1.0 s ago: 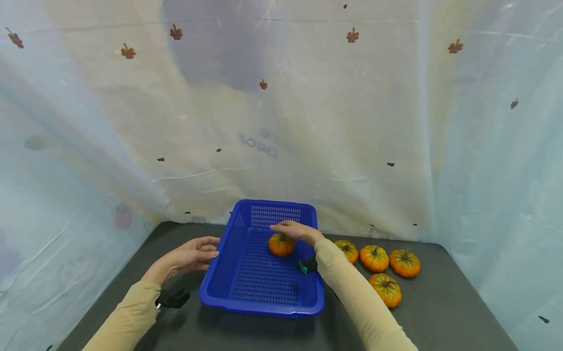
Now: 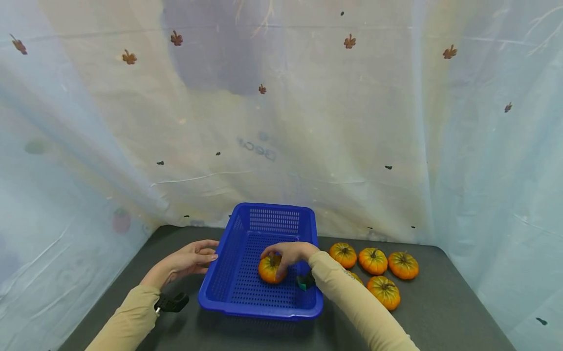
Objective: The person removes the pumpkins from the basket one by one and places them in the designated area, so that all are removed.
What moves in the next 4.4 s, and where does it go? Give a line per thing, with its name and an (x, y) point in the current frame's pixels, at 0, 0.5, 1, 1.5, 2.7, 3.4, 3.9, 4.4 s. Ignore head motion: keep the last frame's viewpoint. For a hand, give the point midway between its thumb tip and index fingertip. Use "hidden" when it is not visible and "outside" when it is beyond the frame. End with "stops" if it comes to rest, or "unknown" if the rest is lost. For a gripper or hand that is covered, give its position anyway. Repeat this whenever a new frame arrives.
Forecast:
small orange pumpkin: (272, 270) (273, 272) (277, 260) (307, 251) (414, 276) (419, 296) stops
right hand: (264, 269) (267, 272) (272, 260) (302, 251) (412, 274) (419, 293) stops

